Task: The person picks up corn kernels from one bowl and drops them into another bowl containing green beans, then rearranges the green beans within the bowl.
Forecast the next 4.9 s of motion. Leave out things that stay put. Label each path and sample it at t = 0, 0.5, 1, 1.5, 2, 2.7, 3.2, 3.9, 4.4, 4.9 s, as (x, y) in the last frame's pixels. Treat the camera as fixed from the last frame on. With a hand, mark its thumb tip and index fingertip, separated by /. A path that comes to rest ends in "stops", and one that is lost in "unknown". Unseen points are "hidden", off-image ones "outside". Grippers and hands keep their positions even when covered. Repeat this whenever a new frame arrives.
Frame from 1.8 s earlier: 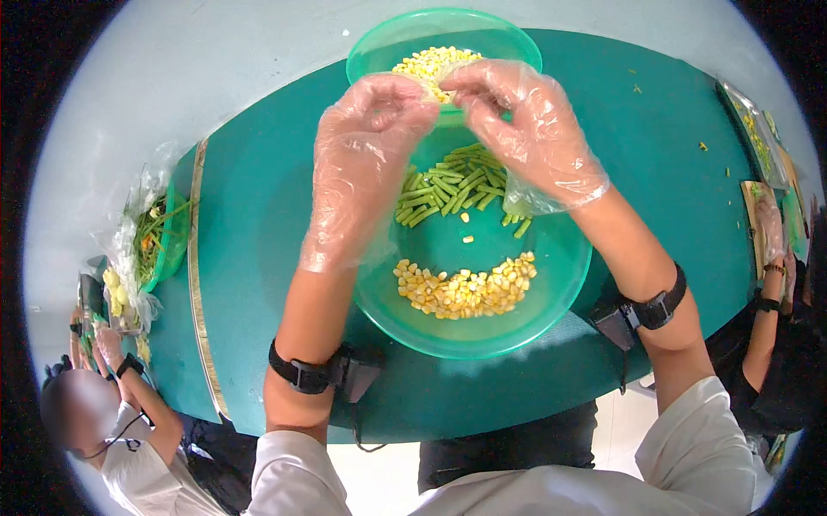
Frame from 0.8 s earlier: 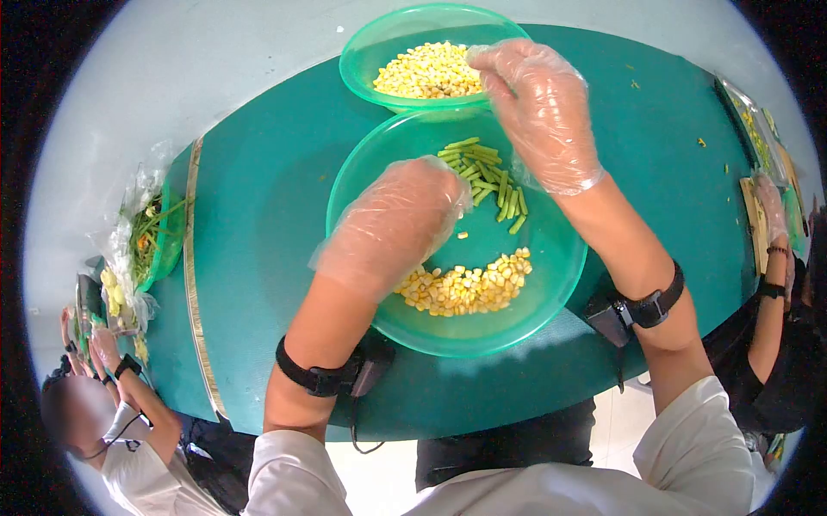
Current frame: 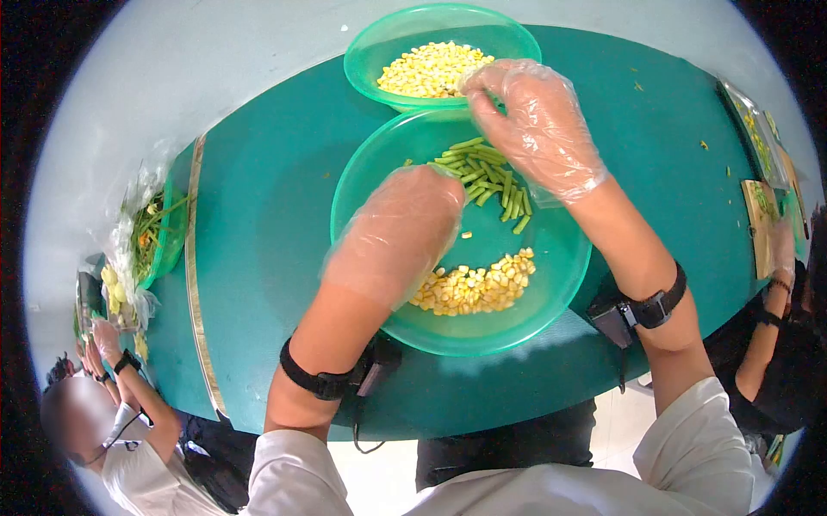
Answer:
yellow corn kernel: (467, 235) (467, 235) (467, 235) hidden hidden (447, 98) hidden hidden hidden hidden
left hand: (445, 216)/(436, 215) (467, 172)/(454, 167) (437, 106)/(436, 118) (473, 234)/(466, 220) (459, 234)/(452, 231) (439, 99)/(440, 108) (490, 231)/(500, 215) (506, 267)/(521, 252) (504, 262)/(504, 259) (493, 164)/(484, 162)
right hand: (478, 94)/(479, 92) (475, 94)/(470, 83) (447, 123)/(436, 99) (482, 88)/(478, 70) (480, 90)/(480, 83) (456, 107)/(446, 83) (474, 105)/(460, 83) (472, 115)/(460, 91) (470, 120)/(460, 95) (490, 86)/(467, 68)

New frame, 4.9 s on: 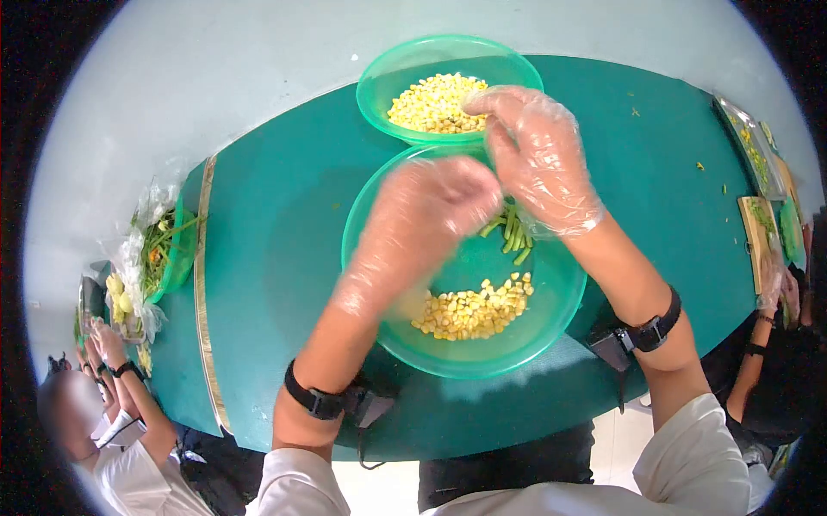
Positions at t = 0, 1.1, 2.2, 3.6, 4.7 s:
left hand: (498, 201)/(490, 199) (433, 146)/(424, 123) (424, 127)/(422, 117) (428, 137)/(432, 135) (468, 183)/(459, 197)
right hand: (496, 125)/(475, 107) (467, 143)/(452, 120) (458, 192)/(444, 182) (468, 223)/(452, 214) (483, 146)/(471, 137)

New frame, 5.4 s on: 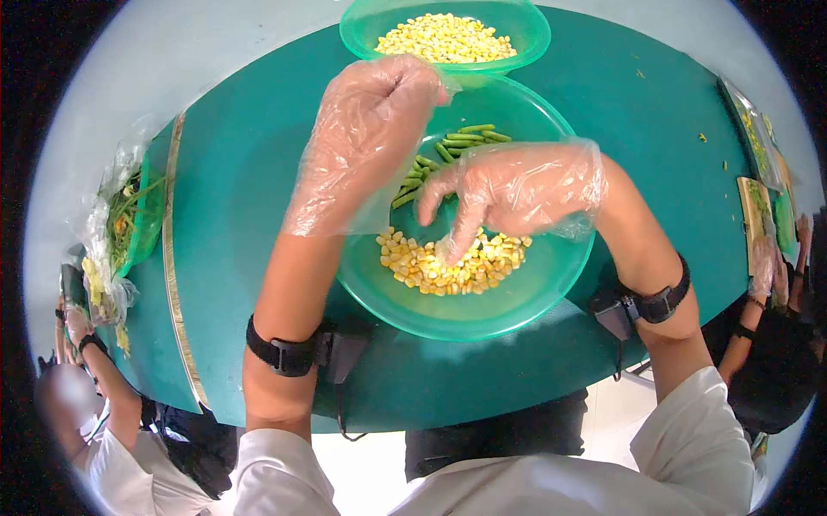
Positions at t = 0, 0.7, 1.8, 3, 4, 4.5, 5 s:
yellow corn kernel: hidden hidden hidden hidden (474, 147) (450, 59) hidden
left hand: (424, 81)/(423, 106) (428, 81)/(439, 107) (471, 181)/(454, 201) (464, 276)/(465, 268) (468, 264)/(467, 257) (495, 235)/(494, 224) (454, 90)/(449, 88)
right hand: (494, 226)/(447, 257) (485, 252)/(452, 273) (499, 276)/(487, 291) (487, 120)/(466, 129) (476, 130)/(457, 132) (480, 71)/(449, 51) (496, 37)/(476, 13)

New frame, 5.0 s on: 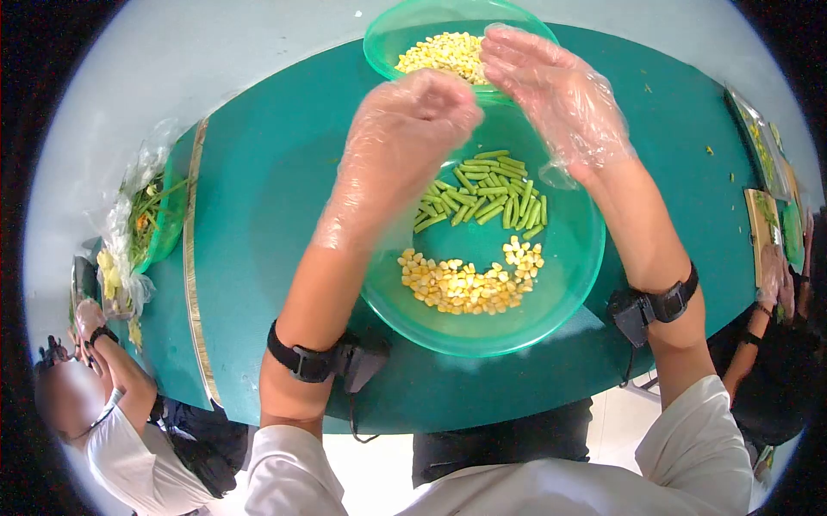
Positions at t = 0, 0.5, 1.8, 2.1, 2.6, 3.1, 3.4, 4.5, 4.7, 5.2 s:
left hand: (471, 111)/(466, 109) (449, 87)/(443, 76) (502, 217)/(494, 209) (466, 279)/(477, 252) (461, 271)/(468, 253) (448, 290)/(460, 258) (452, 271)/(461, 255) (449, 90)/(439, 72) (452, 93)/(441, 75) (456, 99)/(446, 86)
right hand: (510, 61)/(491, 36) (469, 97)/(450, 83) (504, 61)/(491, 48) (523, 56)/(509, 41) (505, 64)/(491, 55) (504, 59)/(489, 54) (489, 73)/(470, 70) (456, 110)/(452, 98) (455, 112)/(453, 101) (477, 87)/(465, 67)

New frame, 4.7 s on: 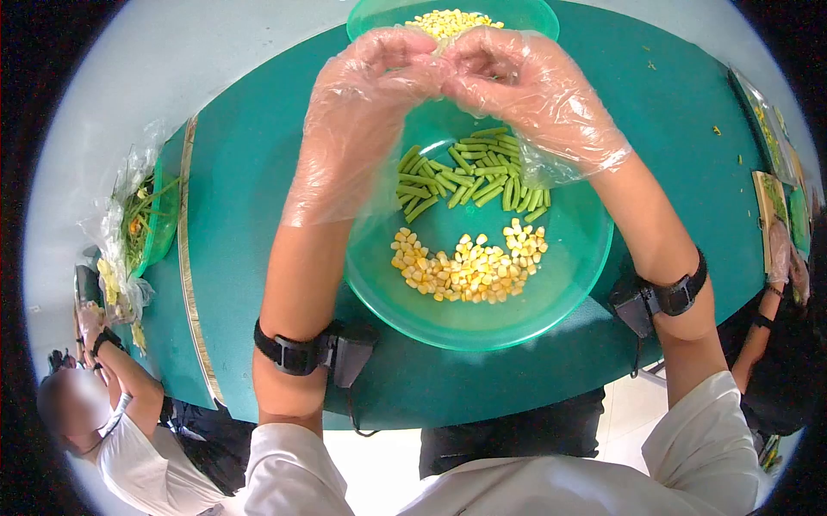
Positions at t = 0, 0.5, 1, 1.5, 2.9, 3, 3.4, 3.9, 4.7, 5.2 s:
yellow corn kernel: (439, 54) (456, 51) hidden hidden outside outside outside hidden hidden hidden
left hand: (440, 66)/(428, 49) (445, 72)/(434, 60) (449, 76)/(439, 64) (452, 77)/(438, 64) (448, 77)/(437, 65) (448, 78)/(438, 65) (448, 78)/(438, 66) (449, 82)/(438, 63) (431, 51)/(441, 49) (445, 54)/(448, 59)
right hand: (444, 86)/(443, 76) (468, 60)/(455, 41) (497, 33)/(493, 32) (502, 36)/(494, 17) (494, 44)/outside (493, 46)/outside (492, 40)/outside (499, 49)/(491, 10) (443, 80)/(453, 63) (456, 68)/(460, 63)

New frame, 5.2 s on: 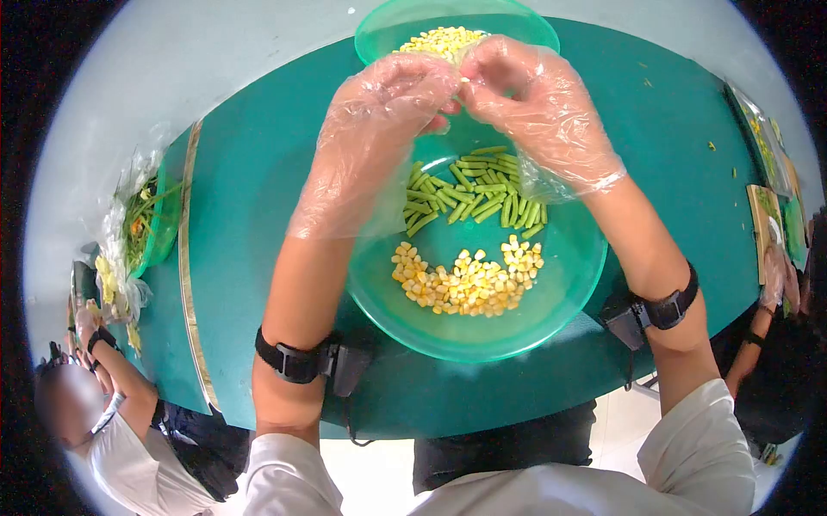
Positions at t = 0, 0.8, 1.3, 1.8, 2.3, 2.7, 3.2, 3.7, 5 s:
yellow corn kernel: (464, 80) (459, 85) (455, 77) (462, 69) (498, 45) hidden hidden hidden hidden
left hand: (451, 77)/(453, 81) (451, 82)/(445, 72) (449, 77)/(448, 76) (446, 75)/(442, 69) (438, 72)/(439, 73) (429, 67)/(434, 70) (406, 57)/(409, 53) (417, 55)/(428, 69) (423, 59)/(425, 60)
right hand: (460, 90)/(464, 86) (461, 95)/(459, 89) (464, 88)/(463, 75) (464, 79)/(467, 73) (506, 55)/(501, 51) (467, 74)/(475, 78) (442, 295)/(420, 269) (452, 284)/(450, 275) (453, 243)/(449, 233)

